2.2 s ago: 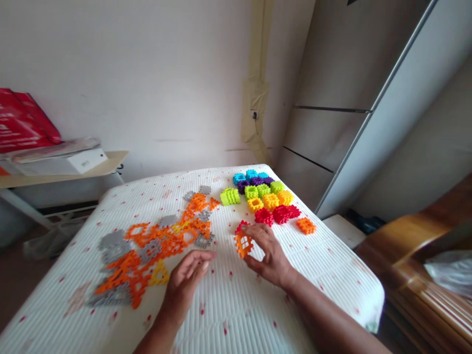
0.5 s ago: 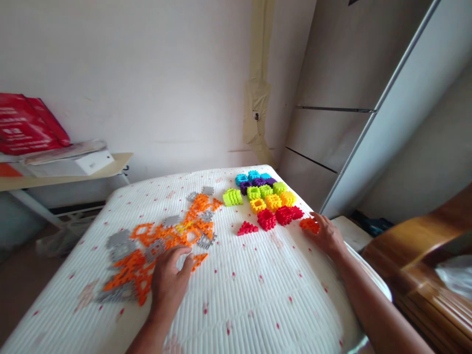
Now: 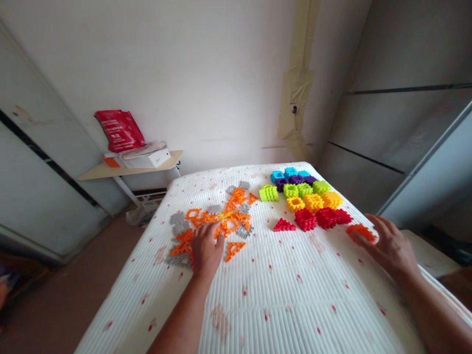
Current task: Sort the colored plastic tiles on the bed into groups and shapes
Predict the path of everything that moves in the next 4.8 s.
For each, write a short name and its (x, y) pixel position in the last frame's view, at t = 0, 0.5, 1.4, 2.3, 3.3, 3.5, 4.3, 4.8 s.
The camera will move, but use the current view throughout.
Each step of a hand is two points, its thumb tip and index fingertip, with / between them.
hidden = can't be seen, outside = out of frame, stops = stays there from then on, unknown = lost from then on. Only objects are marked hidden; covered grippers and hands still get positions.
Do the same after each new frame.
orange square tile with cutout: hidden hidden hidden hidden (267, 261) (267, 260) (372, 228) (365, 230)
left hand: (218, 233)/(220, 224) (196, 232)/(198, 220) (210, 232)/(216, 231) (206, 228)/(208, 224) (259, 250)/(252, 248) (262, 250)/(254, 252) (254, 246)/(249, 247) (253, 246)/(250, 248)
right hand: (357, 232)/(365, 218) (361, 231)/(366, 216) (356, 232)/(357, 218) (357, 232)/(357, 220) (258, 274)/(264, 245) (261, 276)/(264, 247) (364, 226)/(367, 223) (355, 230)/(360, 226)

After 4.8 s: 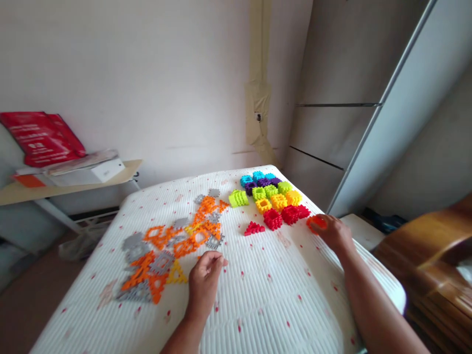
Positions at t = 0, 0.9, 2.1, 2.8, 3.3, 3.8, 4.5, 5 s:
orange square frame tile: hidden hidden (251, 266) (292, 237) (294, 234) (298, 236) stops
orange square frame tile: hidden hidden hidden hidden hidden hidden (199, 208) (246, 263)
left hand: (221, 257)/(220, 259) (196, 248)/(198, 233) (218, 255)/(219, 254) (217, 255)/(218, 253) (214, 255)/(218, 254) (201, 232)/(203, 228) (203, 214)/(201, 208) (245, 276)/(243, 263)
right hand: (312, 222)/(315, 218) (301, 221)/(302, 211) (250, 288)/(243, 257) (296, 245)/(285, 238) (297, 240)/(289, 235) (279, 251)/(272, 251) (269, 259)/(269, 265) (272, 255)/(268, 258)

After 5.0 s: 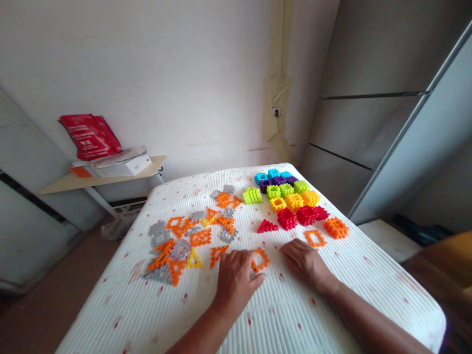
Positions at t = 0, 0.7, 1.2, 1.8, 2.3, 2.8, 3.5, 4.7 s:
orange square frame tile: (259, 260) (257, 261) (323, 234) (314, 237) stops
orange triangle tile: (226, 223) (226, 223) (226, 223) (226, 223) (226, 223) (227, 226) (282, 244) (296, 244)
left hand: (257, 272)/(256, 259) (218, 244)/(218, 245) (218, 245)/(218, 246) (218, 245)/(219, 246) (217, 245)/(220, 244) (220, 225)/(228, 223) (271, 248)/(274, 253) (219, 254)/(220, 245)
right hand: (287, 255)/(281, 257) (259, 266)/(259, 256) (312, 237)/(319, 229) (312, 240)/(318, 229) (313, 238)/(317, 226) (300, 241)/(296, 233) (326, 231)/(322, 228) (318, 235)/(314, 232)

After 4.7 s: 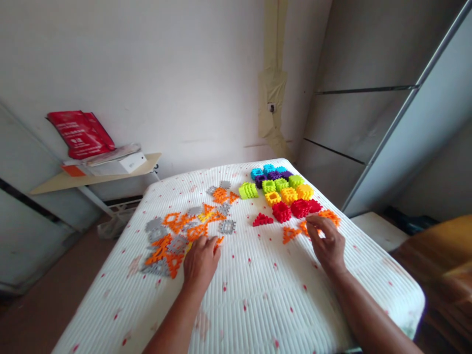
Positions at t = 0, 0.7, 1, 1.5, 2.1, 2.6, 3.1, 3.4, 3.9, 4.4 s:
orange triangle tile: (217, 242) (229, 249) (229, 247) (234, 245) (286, 234) (293, 231) (292, 231) (292, 231) (289, 233) (289, 234)
left hand: (216, 247)/(217, 239) (226, 255)/(227, 252) (221, 255)/(225, 242) (223, 254)/(229, 250) (276, 243)/(281, 246) (284, 240)/(288, 242) (283, 241)/(288, 242) (282, 240)/(287, 242) (281, 242)/(283, 240) (217, 220)/(224, 212)
right hand: (310, 225)/(306, 223) (307, 226)/(303, 225) (306, 226)/(304, 225) (295, 233)/(291, 233) (318, 220)/(315, 220) (318, 221)/(314, 220) (318, 221)/(314, 221) (317, 221)/(313, 222) (314, 222)/(312, 221) (313, 222)/(311, 221)

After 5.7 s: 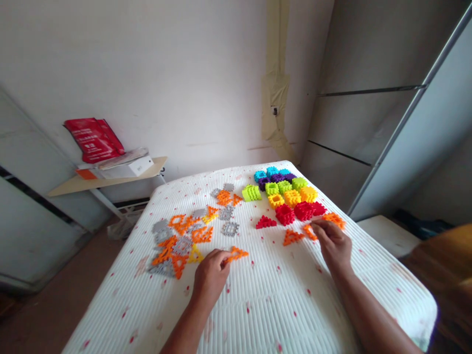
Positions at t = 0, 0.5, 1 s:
orange triangle tile: (237, 254) (280, 235) (293, 234)
left hand: (224, 263)/(232, 258) (269, 243)/(275, 247) (282, 240)/(286, 246)

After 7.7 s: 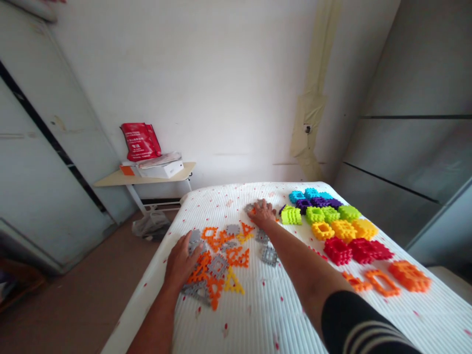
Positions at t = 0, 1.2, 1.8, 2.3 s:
pile of orange, gray and yellow tiles: (214, 263) (214, 273) (214, 281) (216, 281)
small bunch of orange and gray tiles: (256, 211) (249, 254) hidden hidden
right hand: (249, 214)/(254, 205) (253, 258)/(256, 242) (253, 212)/(252, 203) (252, 210)/(255, 206)

